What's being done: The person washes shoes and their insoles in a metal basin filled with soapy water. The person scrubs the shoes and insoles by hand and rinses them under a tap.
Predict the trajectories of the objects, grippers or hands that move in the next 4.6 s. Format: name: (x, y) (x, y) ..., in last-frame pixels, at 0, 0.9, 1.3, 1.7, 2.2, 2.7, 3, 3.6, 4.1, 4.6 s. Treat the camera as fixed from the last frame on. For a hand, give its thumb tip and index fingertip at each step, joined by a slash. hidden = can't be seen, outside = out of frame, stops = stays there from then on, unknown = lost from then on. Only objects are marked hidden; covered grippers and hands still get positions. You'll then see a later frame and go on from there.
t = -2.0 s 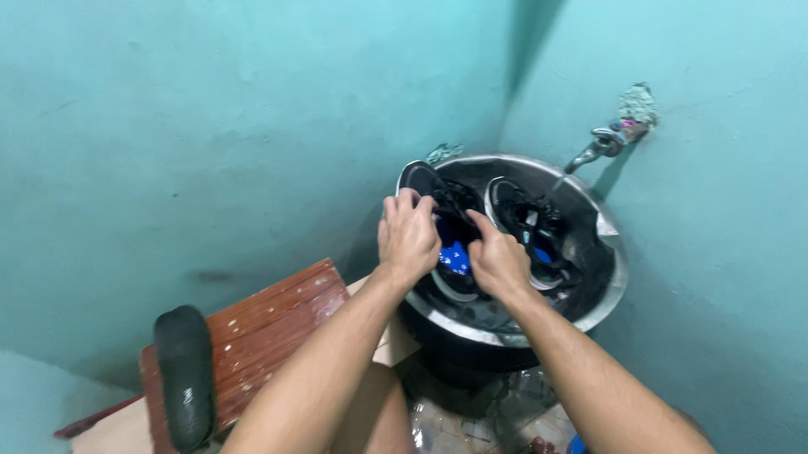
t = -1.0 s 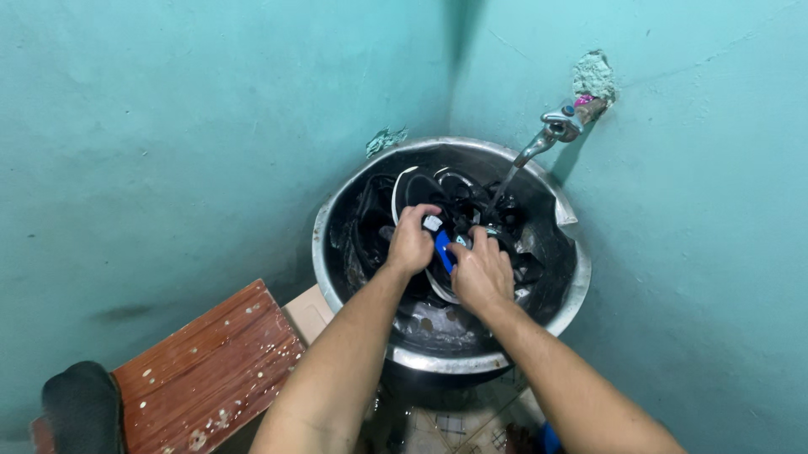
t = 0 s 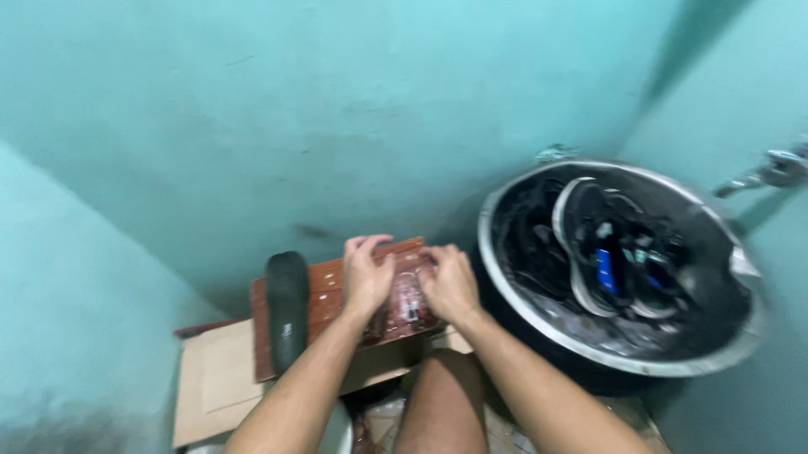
dark insole with lime green underside: (288, 313) (300, 304) (395, 245) (534, 222) (639, 236) (642, 202) (627, 198) (642, 248) (641, 282) (648, 252)
dark insole with lime green underside: hidden hidden hidden (500, 212) (555, 239) stops
left hand: (390, 257)/(387, 240) (304, 314)/(295, 311) (383, 249)/(386, 251) (514, 230)/(493, 223) (578, 271)/(522, 240) (658, 237)/(609, 202) (648, 227)/(652, 234) (629, 233)/(632, 226) (614, 224)/(624, 230) (632, 219)/(643, 224)
right hand: (423, 270)/(422, 252) (317, 339)/(326, 317) (408, 293)/(415, 273) (549, 265)/(557, 253) (662, 265)/(657, 255) (668, 237)/(659, 232) (656, 238)/(640, 244) (668, 276)/(679, 255) (637, 317)/(693, 287) (644, 285)/(680, 275)

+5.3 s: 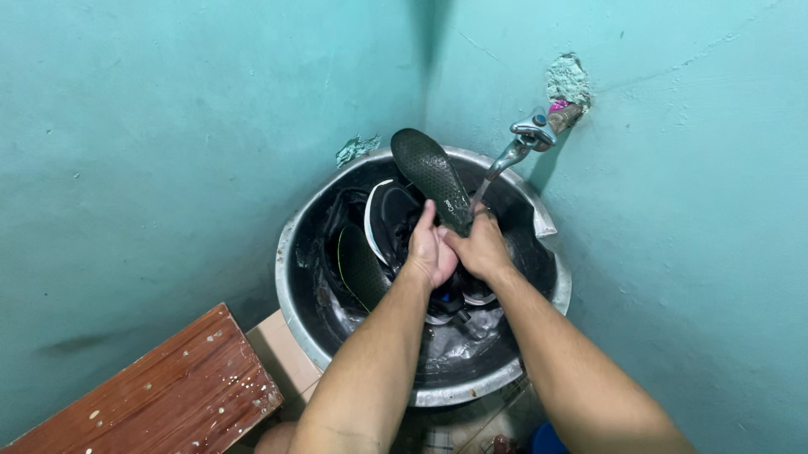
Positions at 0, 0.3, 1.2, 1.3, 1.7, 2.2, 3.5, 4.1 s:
dark insole with lime green underside: (436, 182) (441, 181) (472, 258) (473, 258) (478, 250) (467, 212) (486, 230) (494, 263)
left hand: (433, 203)/(452, 195) (431, 203)/(455, 194) (445, 189)/(465, 202) (449, 191)/(467, 205) (452, 189)/(474, 206) (484, 225)/(493, 216) (486, 223)/(506, 216) (429, 189)/(459, 200)
right hand: (441, 232)/(474, 202) (444, 224)/(476, 205) (497, 289)/(492, 295) (499, 288)/(493, 299) (490, 296)/(499, 273) (477, 263)/(518, 230) (502, 280)/(518, 243) (532, 300)/(527, 289)

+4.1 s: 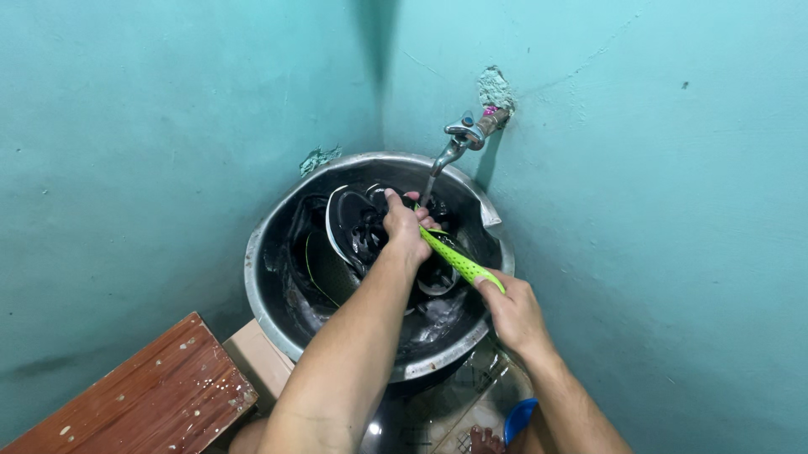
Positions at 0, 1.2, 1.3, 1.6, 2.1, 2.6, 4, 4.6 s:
dark insole with lime green underside: (449, 253) (380, 210) (385, 212) (428, 204) (452, 210) (392, 208) outside outside
left hand: (388, 192)/(416, 200) (329, 213)/(328, 201) (335, 221)/(335, 208) (372, 217)/(369, 212) (425, 205)/(392, 178) (390, 204)/(353, 183) outside outside
right hand: (482, 280)/(479, 273) (434, 209)/(438, 192) (442, 206)/(444, 188) (482, 194)/(484, 180) (515, 228)/(505, 219) (420, 253)/(405, 257) outside outside

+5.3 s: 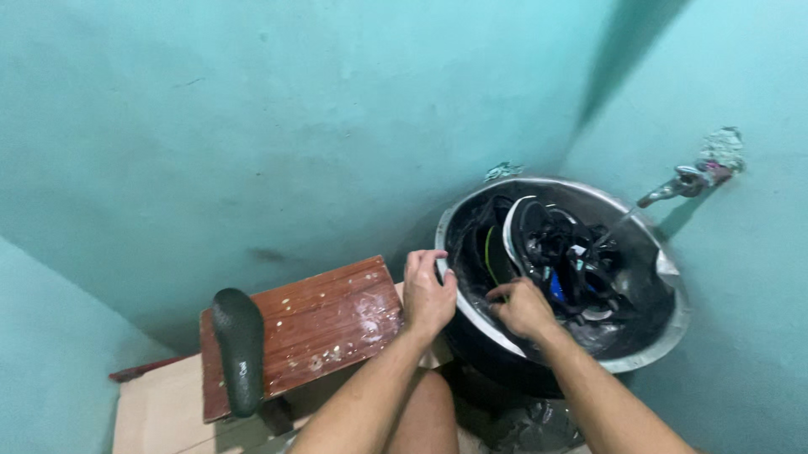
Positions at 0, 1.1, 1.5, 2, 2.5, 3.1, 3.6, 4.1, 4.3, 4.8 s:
dark insole with lime green underside: (499, 267) (555, 227) (552, 233) (549, 227) (580, 265) (585, 283) (585, 286) (586, 286) (596, 276) (585, 291)
left hand: (449, 273)/(443, 256) (567, 237)/(570, 237) (570, 244)/(563, 238) (568, 248)/(560, 241) (570, 239)/(569, 235) (580, 248)/(580, 251) (579, 235)/(578, 243) (559, 231)/(572, 243) (582, 236)/(589, 239) (584, 264)/(588, 255)
right hand: (495, 310)/(492, 297) (599, 262)/(615, 252) (588, 256)/(584, 250) (576, 260)/(577, 244) (605, 293)/(605, 271) (607, 320)/(615, 293) (618, 317)/(619, 295) (623, 315)/(624, 293) (632, 315)/(638, 295) (589, 336)/(617, 316)

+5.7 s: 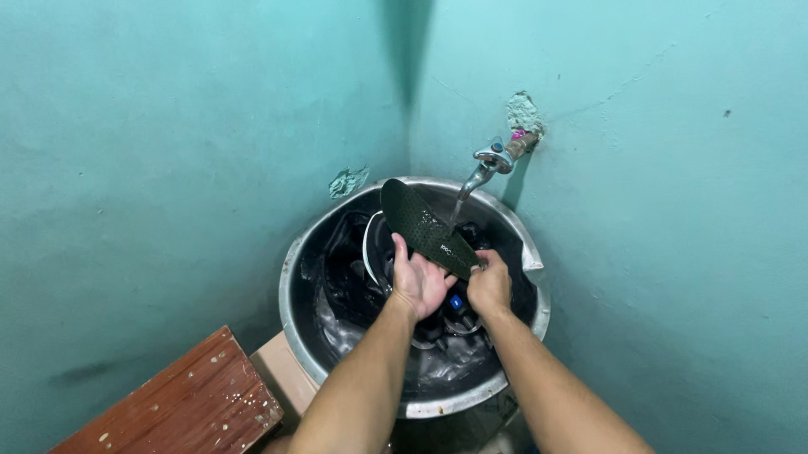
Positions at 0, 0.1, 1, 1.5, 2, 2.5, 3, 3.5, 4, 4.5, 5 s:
dark insole with lime green underside: (428, 235) (427, 232) (467, 255) (485, 276) (451, 237) (420, 218) (447, 237) (494, 264) (431, 237) (406, 225) (452, 227)
left hand: (393, 234)/(445, 229) (393, 236)/(445, 230) (446, 252)/(453, 249) (456, 221)/(466, 225) (418, 192)/(446, 201) (391, 195)/(410, 189) (428, 216)/(452, 218) (435, 219)/(461, 214) (379, 205)/(419, 201) (382, 177)/(399, 198) (452, 215)/(443, 213)
right hand: (475, 265)/(477, 256) (473, 262)/(474, 255) (516, 268)/(504, 244) (512, 322)/(515, 292) (459, 283)/(483, 251) (435, 256)/(446, 222) (467, 273)/(486, 242) (521, 301)/(539, 262) (461, 278)/(473, 241) (436, 253)/(434, 218) (481, 248)/(480, 257)

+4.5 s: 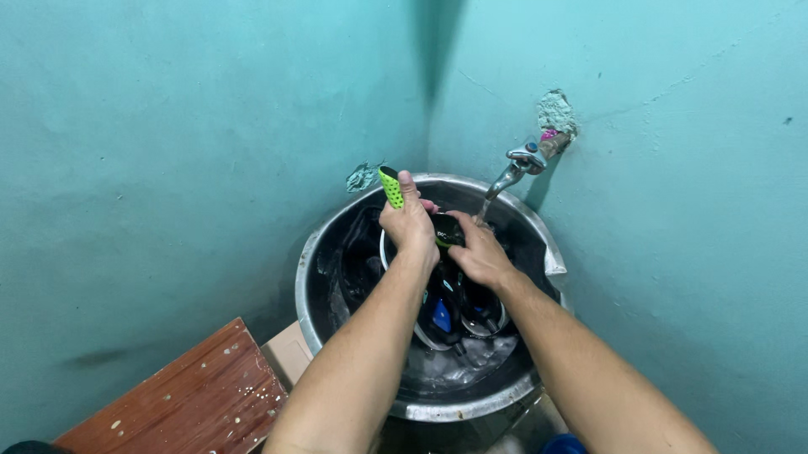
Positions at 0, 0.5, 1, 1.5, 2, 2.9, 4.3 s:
black sneaker with white sole and blue lining: (438, 293) (438, 293) (438, 293) (438, 293) (438, 293) (438, 293) (348, 365)
black sneaker with white sole and blue lining: (476, 294) (476, 294) (476, 294) (476, 294) (476, 294) (476, 294) (449, 280)
dark insole with lime green underside: (429, 221) (473, 224) (490, 252) (478, 248) (407, 242) (100, 430) outside
left hand: (405, 171)/(419, 193) (472, 212)/(460, 211) (459, 204)/(472, 222) (492, 222)/(433, 210) (436, 258)/(388, 237) (109, 443)/(101, 432) (398, 308)/(386, 278)
right hand: (453, 250)/(452, 215) (500, 247)/(497, 255) (522, 278)/(503, 282) (504, 283)/(488, 272) (425, 281)/(408, 266) outside/(139, 439) (463, 286)/(454, 276)

